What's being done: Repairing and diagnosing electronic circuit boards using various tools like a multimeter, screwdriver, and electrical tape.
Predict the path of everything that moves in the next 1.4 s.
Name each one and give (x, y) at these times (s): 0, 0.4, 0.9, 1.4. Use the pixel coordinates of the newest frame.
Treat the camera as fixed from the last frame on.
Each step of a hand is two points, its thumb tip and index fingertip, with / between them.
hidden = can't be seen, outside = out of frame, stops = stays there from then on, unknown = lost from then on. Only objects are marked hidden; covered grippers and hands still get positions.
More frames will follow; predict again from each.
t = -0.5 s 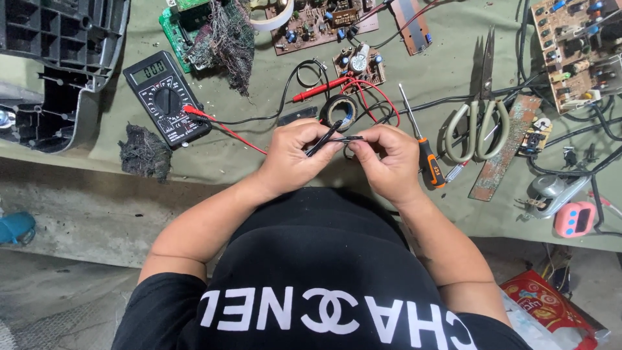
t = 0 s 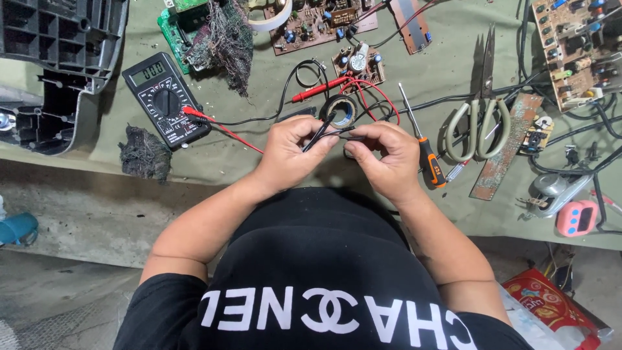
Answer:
black tweezers: (320, 132) (324, 136) (330, 145) (330, 144)
left hand: (334, 137)/(335, 135) (339, 144)/(339, 138) (342, 149)/(344, 145) (342, 148)/(344, 147)

